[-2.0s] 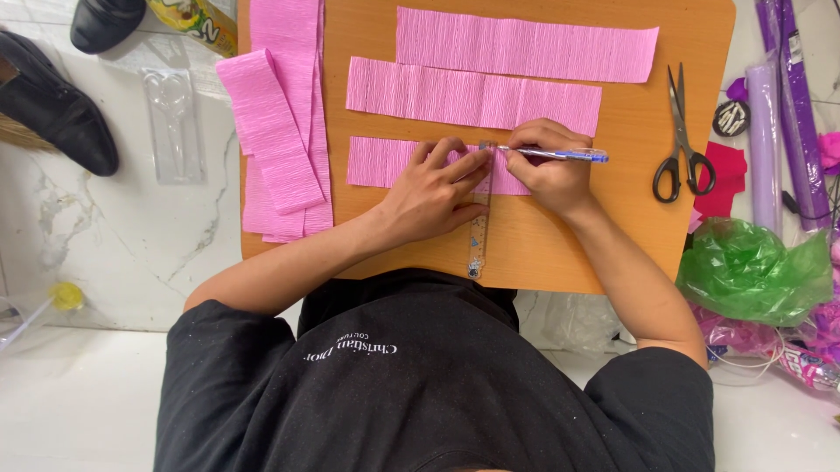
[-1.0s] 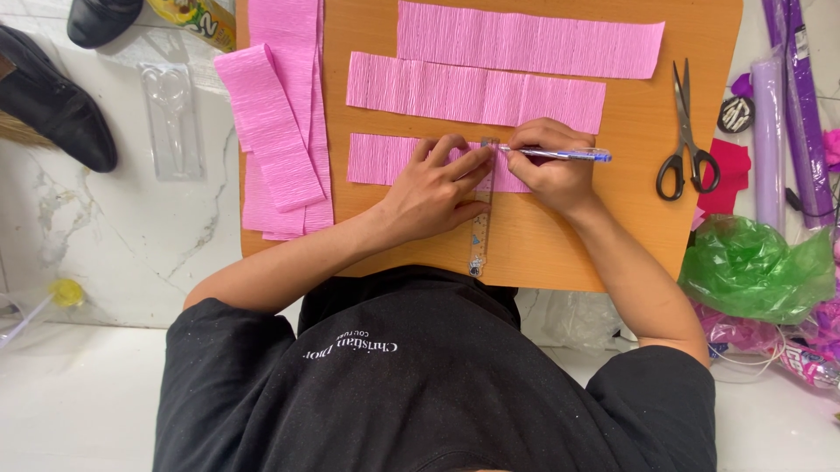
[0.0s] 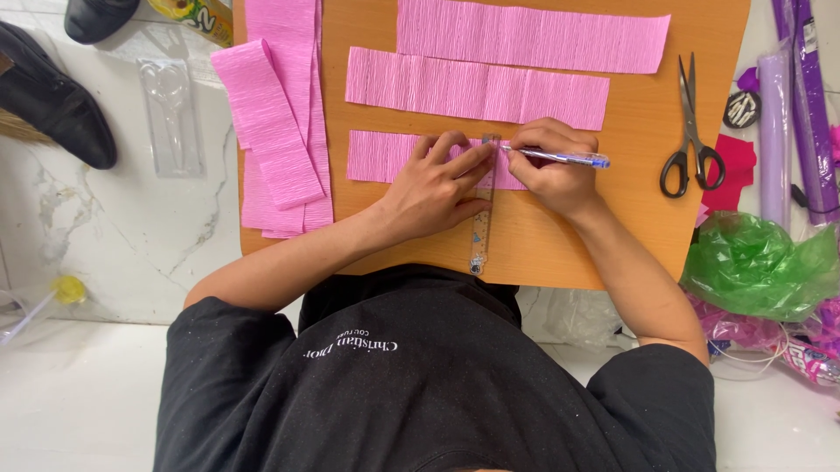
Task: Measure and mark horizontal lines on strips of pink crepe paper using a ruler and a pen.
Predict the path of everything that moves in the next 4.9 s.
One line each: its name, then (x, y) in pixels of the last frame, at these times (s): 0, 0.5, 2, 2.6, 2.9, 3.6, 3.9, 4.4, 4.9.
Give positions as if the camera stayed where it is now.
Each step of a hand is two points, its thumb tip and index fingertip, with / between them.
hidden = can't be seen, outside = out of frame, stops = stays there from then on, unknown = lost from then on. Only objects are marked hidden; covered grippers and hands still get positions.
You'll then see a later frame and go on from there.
blue ballpoint pen: (555, 155) (556, 156) (556, 162) (555, 164) (555, 165) stops
right hand: (511, 148)/(515, 146) (510, 150)/(514, 147) (511, 159)/(513, 158) (513, 163)/(513, 161) (512, 164)/(512, 162) (510, 167)/(512, 163) (509, 169)/(512, 166) (509, 172)/(510, 168) (508, 174)/(511, 173)

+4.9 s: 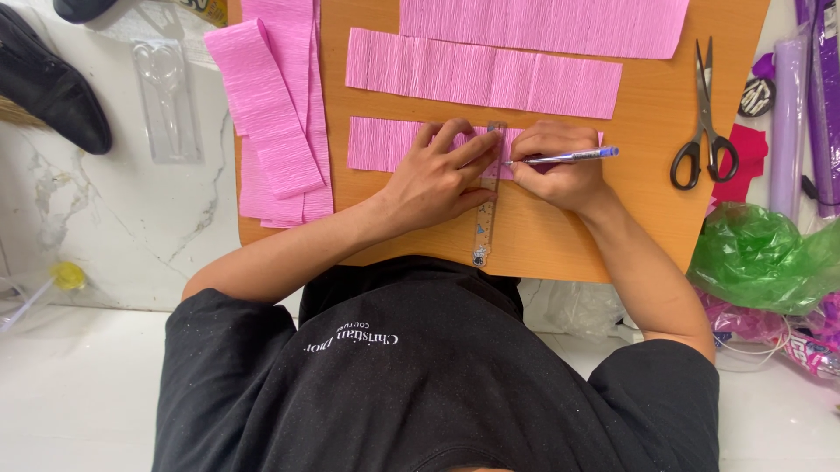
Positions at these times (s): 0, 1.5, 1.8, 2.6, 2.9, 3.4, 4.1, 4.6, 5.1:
blue ballpoint pen: (562, 157) (562, 161) (561, 162) (558, 164) (565, 160) (565, 153) (542, 181) (510, 208) (551, 189)
clear plastic ruler: (488, 195) (488, 194) (488, 196) (488, 194) (489, 194) (479, 191) (485, 188) (490, 185) (518, 159)
narrow pink crepe paper strip: (474, 149) (474, 149) (474, 149) (474, 149) (474, 149) (464, 146) (465, 139) (462, 142) (455, 140)
left hand: (491, 197)/(490, 150) (490, 196)/(490, 151) (490, 195)/(490, 150) (492, 195)/(488, 152) (490, 196)/(491, 150) (481, 191)/(479, 143) (458, 164)/(471, 131) (454, 163)/(463, 128) (446, 161)/(455, 131)
right hand: (515, 159)/(518, 158) (518, 169)/(519, 167) (517, 171)/(517, 168) (517, 177)/(515, 174) (520, 170)/(520, 169) (533, 134)/(533, 124) (511, 166)/(516, 154) (500, 198)/(504, 183) (547, 175)/(539, 161)

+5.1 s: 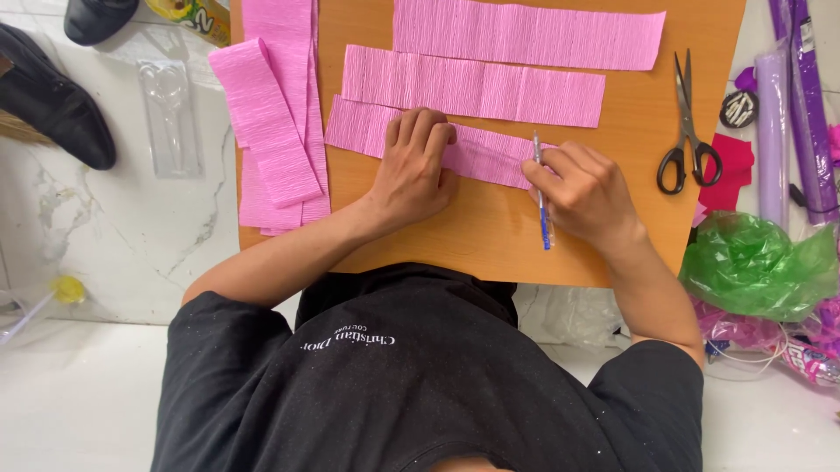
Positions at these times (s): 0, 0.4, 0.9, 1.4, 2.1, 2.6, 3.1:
left hand: (441, 167)/(449, 137) (448, 171)/(460, 142) (449, 171)/(459, 144) (447, 170)/(456, 146) (449, 171)/(455, 146) (472, 202)/(484, 170) (474, 201)/(482, 169)
right hand: (537, 179)/(529, 165) (509, 182)/(509, 171) (523, 179)/(517, 167) (522, 179)/(518, 168) (521, 181)/(518, 169) (524, 178)/(519, 167) (521, 179)/(524, 164)

